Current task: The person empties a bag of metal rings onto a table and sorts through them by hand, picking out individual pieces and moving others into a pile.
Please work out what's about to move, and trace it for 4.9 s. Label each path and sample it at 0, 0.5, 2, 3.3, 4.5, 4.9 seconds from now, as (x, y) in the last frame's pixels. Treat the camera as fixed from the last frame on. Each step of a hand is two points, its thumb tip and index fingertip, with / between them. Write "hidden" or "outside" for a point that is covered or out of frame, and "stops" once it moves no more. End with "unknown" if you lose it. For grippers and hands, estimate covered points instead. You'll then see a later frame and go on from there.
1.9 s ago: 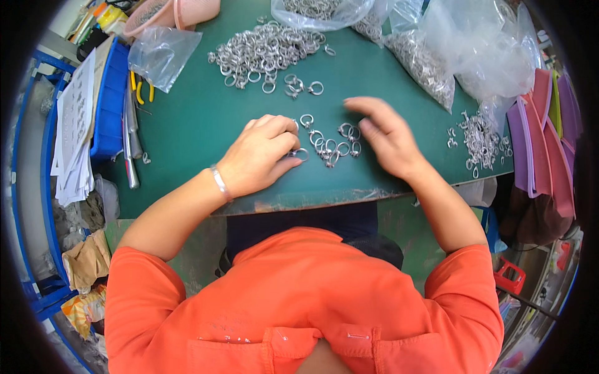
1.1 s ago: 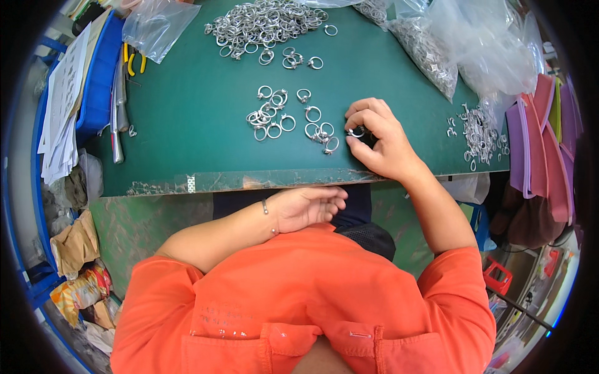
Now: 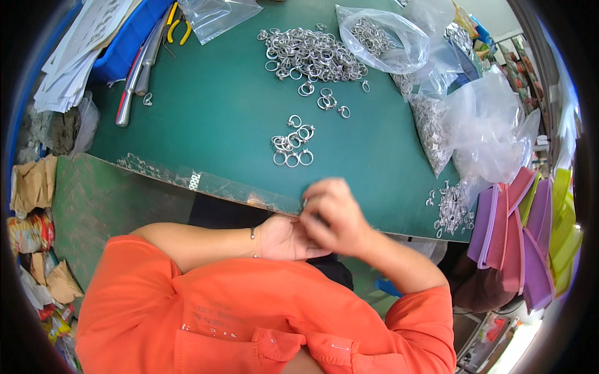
handful of silver rings: (316, 217) (304, 233) (308, 232) (308, 232) (287, 238) (282, 239)
left hand: (308, 207)/(331, 214) (311, 212)/(327, 222) (316, 211)/(333, 222) (316, 210)/(333, 221) (301, 220)/(313, 241) (297, 218)/(308, 230)
right hand: (308, 217)/(309, 211) (320, 132)/(309, 116) (320, 174)/(311, 154) (307, 151)/(298, 135) (323, 121)/(322, 103) (370, 177)/(366, 157)

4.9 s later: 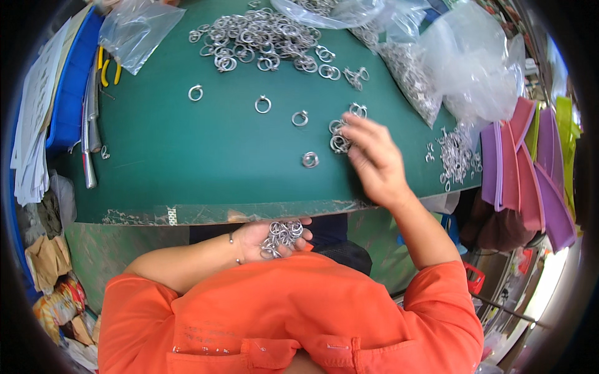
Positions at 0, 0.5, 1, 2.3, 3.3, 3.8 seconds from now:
handful of silver rings: (282, 238) (297, 250) (272, 149) hidden hidden hidden
handful of silver rings: (342, 134) (346, 139) (346, 139) (344, 137) (303, 185) (304, 228)
left hand: (292, 212)/(306, 221) (313, 219)/(331, 232) (276, 101)/(296, 93) (341, 235)/(350, 241) (314, 193)/(334, 196) (309, 205)/(323, 209)
right hand: (355, 151)/(344, 131) (366, 117)/(354, 100) (354, 156)/(357, 130) (339, 160)/(337, 141) (302, 195)/(291, 175) (337, 126)/(340, 113)

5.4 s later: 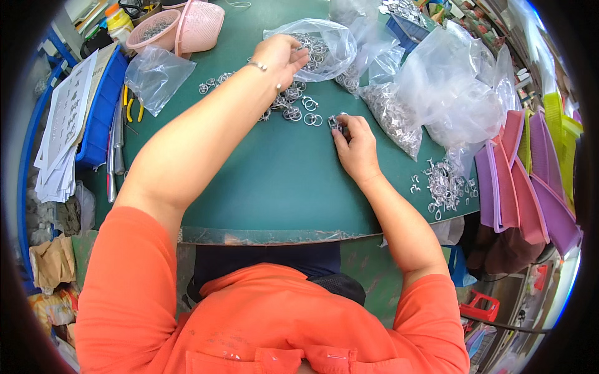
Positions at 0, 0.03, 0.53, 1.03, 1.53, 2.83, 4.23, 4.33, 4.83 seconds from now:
handful of silver rings: (339, 124) (340, 125) (341, 131) (320, 118) (286, 257) stops
left hand: (298, 41)/(294, 41) (294, 46)/(291, 44) (292, 220)/(302, 224) (290, 236)/(301, 239) (285, 237)/(306, 242) (291, 238)/(305, 243) stops
right hand: (335, 134)/(339, 118) (335, 134)/(340, 119) (329, 129)/(333, 115) (312, 122)/(315, 112) (275, 195)/(274, 180) (334, 192)/(340, 189) (336, 204)/(336, 185) (335, 201)/(337, 185) (338, 170)/(344, 163)

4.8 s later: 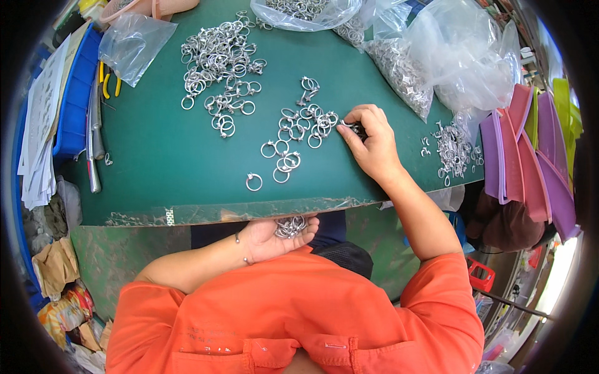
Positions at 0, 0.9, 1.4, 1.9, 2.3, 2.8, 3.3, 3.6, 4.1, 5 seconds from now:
handful of silver rings: (290, 226) (295, 230) (305, 244) (288, 206) (295, 161) hidden hidden hidden hidden hidden
small silver ring piece: hidden hidden (337, 117) (323, 132) (329, 132) (357, 91) (300, 138) (102, 162) stops
left hand: (293, 204)/(313, 212) (297, 207)/(318, 214) (312, 211)/(337, 228) (290, 171)/(316, 180) (291, 128)/(318, 131) outside/(297, 7) (280, 144)/(278, 135) (103, 166)/(100, 161) (97, 163)/(95, 157) (302, 249)/(309, 251)
right hand: (342, 130)/(349, 122) (341, 140)/(344, 126) (337, 121)/(336, 114) (333, 127)/(335, 121) (338, 121)/(337, 109) (353, 88)/(353, 79) (319, 135)/(315, 128) (337, 145)/(337, 129) (356, 136)/(351, 131) (328, 131)/(325, 114)

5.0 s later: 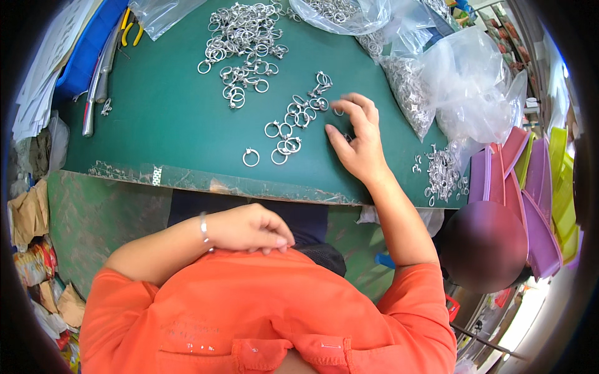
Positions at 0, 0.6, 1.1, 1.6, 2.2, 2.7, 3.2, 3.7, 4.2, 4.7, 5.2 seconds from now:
handful of silver rings: (294, 123) (294, 123) (294, 123) (294, 123) (305, 133) (301, 139) (248, 189) (262, 216) (259, 216) (263, 218) (264, 217)
handful of silver rings: (243, 81) (243, 81) (243, 81) (243, 81) (243, 81) (243, 81) (243, 81) (260, 106) (279, 132) (276, 144) (276, 144)
left hand: (283, 238)/(288, 242) (302, 208)/(308, 209) (303, 206)/(308, 208) (302, 207)/(307, 206) (302, 206)/(307, 205) (303, 204)/(306, 205) (267, 177)/(301, 186) (265, 185)/(299, 199) (257, 200)/(296, 200) (269, 194)/(299, 205) (267, 196)/(298, 205)
right hand: (332, 128)/(333, 111) (327, 113)/(332, 88) (329, 104)/(312, 83) (320, 118)/(304, 100) (313, 135)/(310, 123) (293, 154)/(299, 127) (257, 204)/(241, 186) (213, 107)/(200, 83) (311, 131)/(302, 109) (341, 126)/(333, 112) (324, 144)/(325, 119)

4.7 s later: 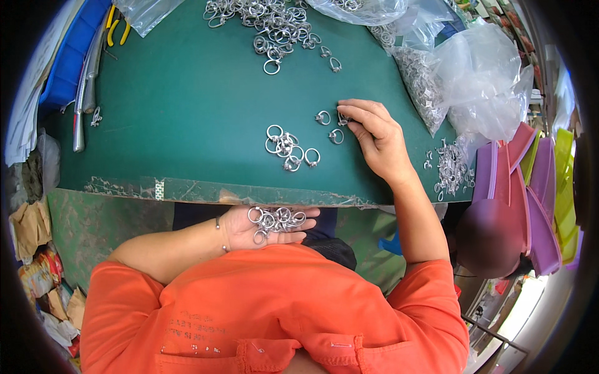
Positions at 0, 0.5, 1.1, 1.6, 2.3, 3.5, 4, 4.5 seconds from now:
open clear plastic bag of rings: (358, 7) (358, 7) (358, 7) (358, 7) (358, 7) (358, 7) outside outside
handful of silver rings: (275, 222) (276, 221) (277, 221) (278, 221) (279, 221) (313, 25) hidden hidden
handful of silver rings: (288, 148) (288, 148) (288, 148) (288, 148) (294, 146) (359, 16) hidden hidden
left hand: (281, 197)/(310, 204) (279, 200)/(310, 205) (280, 196)/(310, 204) (280, 197)/(311, 201) (277, 190)/(311, 199) (308, 8)/(332, 14) outside outside
right hand: (355, 124)/(348, 110) (337, 143)/(338, 117) (326, 123)/(324, 105) (317, 175)/(321, 160) (298, 160)/(299, 137) (342, 2)/(338, 5) outside outside

